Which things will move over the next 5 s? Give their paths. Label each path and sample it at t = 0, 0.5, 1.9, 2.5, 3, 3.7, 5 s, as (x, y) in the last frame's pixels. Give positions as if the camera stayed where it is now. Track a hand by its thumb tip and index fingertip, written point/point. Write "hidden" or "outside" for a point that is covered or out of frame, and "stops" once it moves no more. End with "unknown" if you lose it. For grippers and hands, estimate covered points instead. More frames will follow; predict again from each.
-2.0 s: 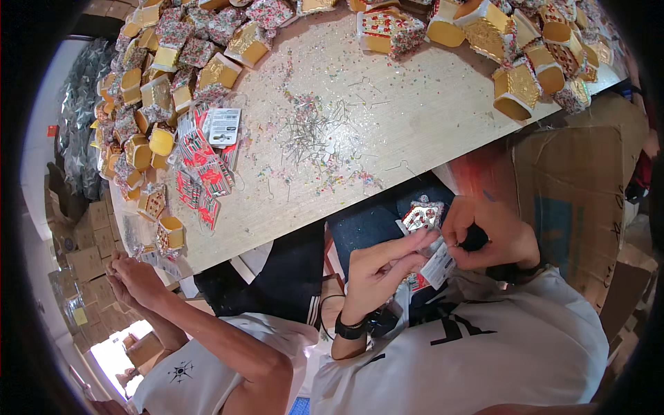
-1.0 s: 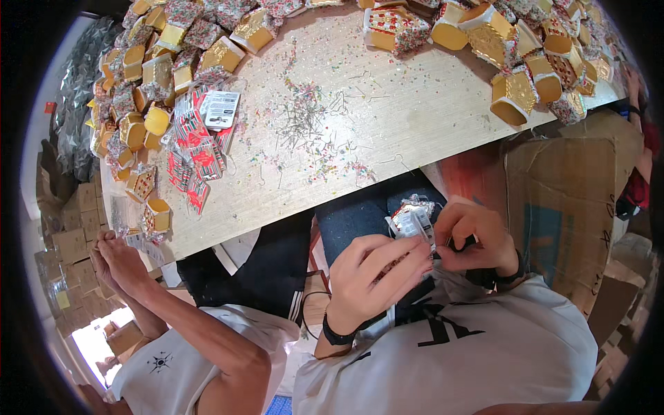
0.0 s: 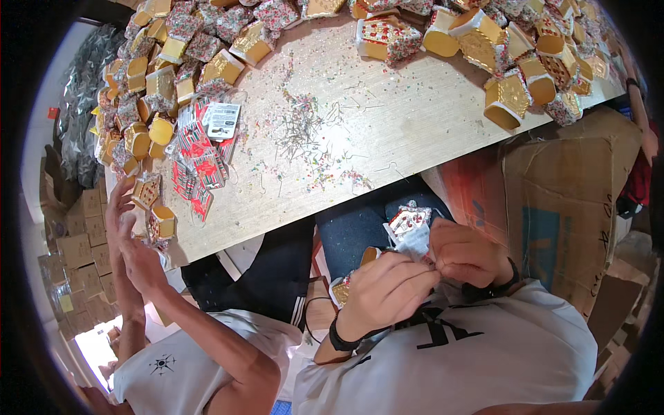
gingerbread house ornament with red hearts: (388, 38) (388, 38) (389, 47) (389, 267) (383, 260) (387, 260) (378, 210)
left hand: (424, 278)/(433, 273) (422, 279)/(430, 269) (376, 56)/(389, 17) (405, 279)/(374, 253) (398, 274)/(369, 245) (394, 274)/(381, 245) (380, 246)/(398, 220)
right hand: (440, 277)/(439, 272) (444, 278)/(441, 273) (447, 248)/(447, 243) (425, 268)/(428, 264) (418, 264)/(423, 258) (422, 266)/(422, 251) (415, 277)/(407, 269)

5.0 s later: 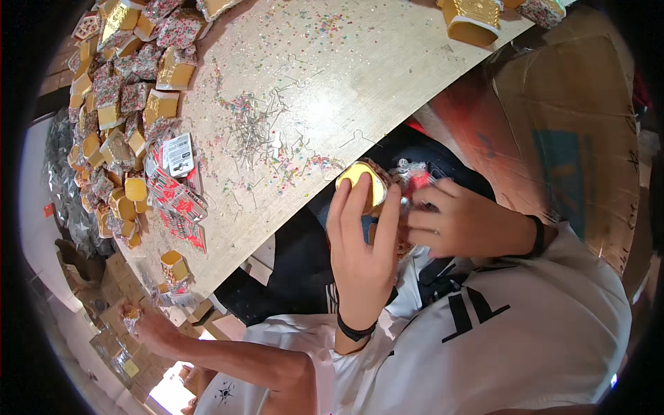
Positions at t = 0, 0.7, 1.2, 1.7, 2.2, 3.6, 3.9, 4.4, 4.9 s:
gingerbread house ornament with red hearts: (364, 185) (428, 133) (428, 133) (428, 133) (428, 133) hidden hidden hidden hidden
bunch of tagged house ornaments: (413, 182) (417, 195) (423, 196) (428, 139) stops
left hand: (383, 218)/(392, 188) (400, 269)/(401, 252) (405, 276)/(395, 229) (408, 242)/(408, 228) (427, 237)/(419, 211) (368, 255)/(374, 236) (374, 229)/(350, 206) (402, 223)/(391, 204) (396, 231)/(400, 233)
right hand: (432, 241)/(421, 234) (446, 210)/(417, 194) (460, 260)/(450, 244) (466, 246)/(448, 250) (431, 219)/(424, 204) (404, 146)/(374, 133) (405, 151)/(386, 144) (411, 212)/(400, 204) (410, 223)/(399, 216)

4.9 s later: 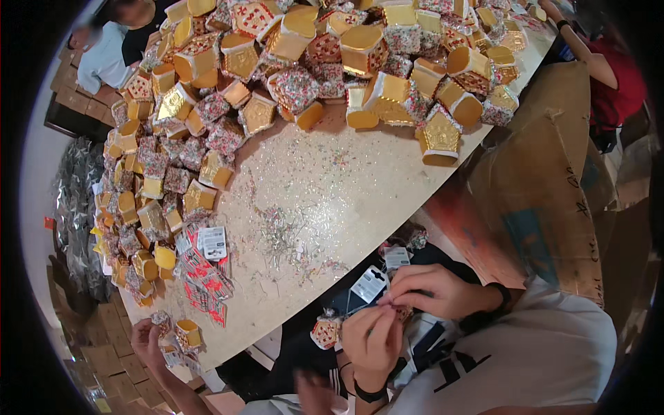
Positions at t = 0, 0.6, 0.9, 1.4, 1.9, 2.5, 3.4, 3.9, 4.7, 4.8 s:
gold house ornament with sprinkle roof: (395, 101) (395, 101) (395, 101) (395, 101) (395, 101) (395, 101) (395, 110) (405, 313) (398, 313) (399, 311)
left hand: (389, 313)/(390, 312) (397, 323)/(401, 343) (398, 327)/(408, 319) (414, 338)/(424, 330) (426, 322)/(437, 304) (425, 281)/(422, 280) (389, 138)/(408, 94) (427, 322)/(393, 290) (420, 318)/(386, 295) (418, 317)/(385, 294)
right hand: (399, 306)/(390, 302) (404, 316)/(397, 310) (415, 319)/(410, 317) (441, 320)/(435, 325) (444, 307)/(449, 305) (440, 280)/(446, 266) (464, 283)/(471, 275) (439, 302)/(439, 295) (427, 305)/(432, 298) (426, 303)/(432, 297)

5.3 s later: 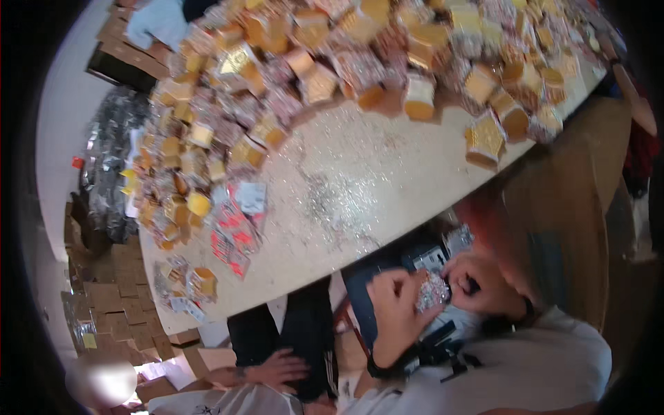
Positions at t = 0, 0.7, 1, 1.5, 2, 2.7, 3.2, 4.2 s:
gold house ornament with sprinkle roof: (428, 292) (419, 289) (420, 287) (415, 278) (420, 281) (414, 276) (405, 296) (386, 368)
left hand: (438, 306)/(423, 272) (434, 303)/(415, 269) (433, 300)/(413, 266) (427, 288)/(411, 260) (434, 290)/(414, 261) (434, 282)/(412, 256) (422, 316)/(404, 286) (389, 384)/(392, 375)
right hand: (450, 290)/(457, 282) (444, 288)/(445, 280) (444, 287)/(444, 279) (440, 279)/(442, 274) (445, 286)/(448, 274) (440, 281)/(442, 273) (434, 304)/(429, 298) (446, 318)/(435, 298)

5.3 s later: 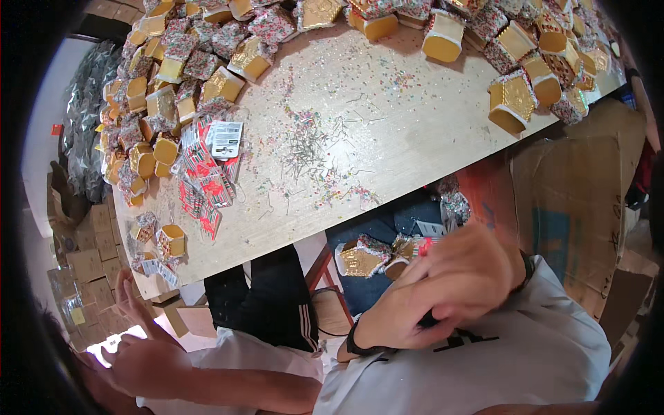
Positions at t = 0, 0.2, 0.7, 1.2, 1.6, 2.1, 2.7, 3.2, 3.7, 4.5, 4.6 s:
gold house ornament with sprinkle roof: hidden hidden (427, 271) hidden hidden hidden hidden (454, 272) (454, 272) hidden hidden
left hand: (447, 321)/(449, 309) (442, 334)/(426, 338) (389, 259)/(388, 245) (430, 268)/(409, 233) (418, 268)/(425, 253) (410, 263)/(420, 245) (445, 270)/(478, 254) (463, 234)/(496, 216) (459, 222)/(475, 207) (508, 201)/(496, 209) (518, 186)/(501, 185)
right hand: (419, 306)/(410, 292) (391, 212)/(373, 180) (422, 205)/(406, 197) (440, 242)/(435, 235) (438, 257)/(431, 249) (429, 250)/(427, 244) (463, 272)/(454, 268) (480, 242)/(468, 239) (476, 221)/(474, 213) (506, 213)/(516, 208) (517, 211)/(526, 209)

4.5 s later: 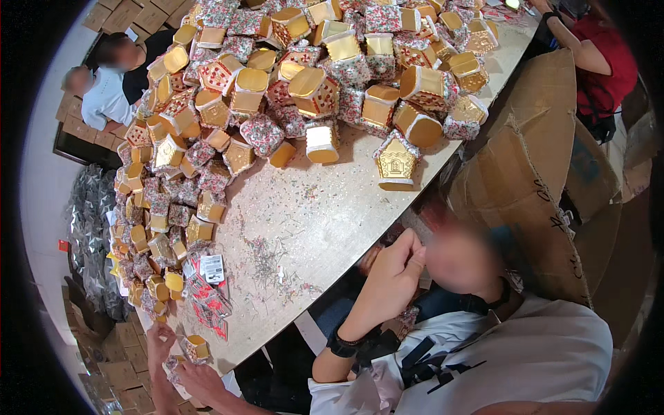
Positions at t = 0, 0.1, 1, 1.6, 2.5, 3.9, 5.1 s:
gold house ornament with sprinkle roof: (396, 161) (396, 161) (402, 308) (400, 305) (397, 307) (398, 379) (369, 306)
bunch of tagged house ornaments: (405, 254) (405, 254) (405, 254) (405, 254) (405, 254) (419, 246) (432, 292)
red and white hang tag: hidden hidden (433, 278) hidden hidden (414, 336) (392, 262)
left hand: (425, 249)/(418, 260) (424, 235)/(413, 240) (414, 335)/(396, 296) (419, 331)/(394, 296) (407, 332)/(399, 297) (374, 403)/(400, 378) (375, 343)/(359, 285)
right hand: (433, 258)/(433, 252) (443, 252)/(445, 248) (437, 285)/(435, 276) (425, 299)/(425, 295) (428, 304)/(416, 297) (436, 247)/(429, 240) (429, 229)/(415, 241)

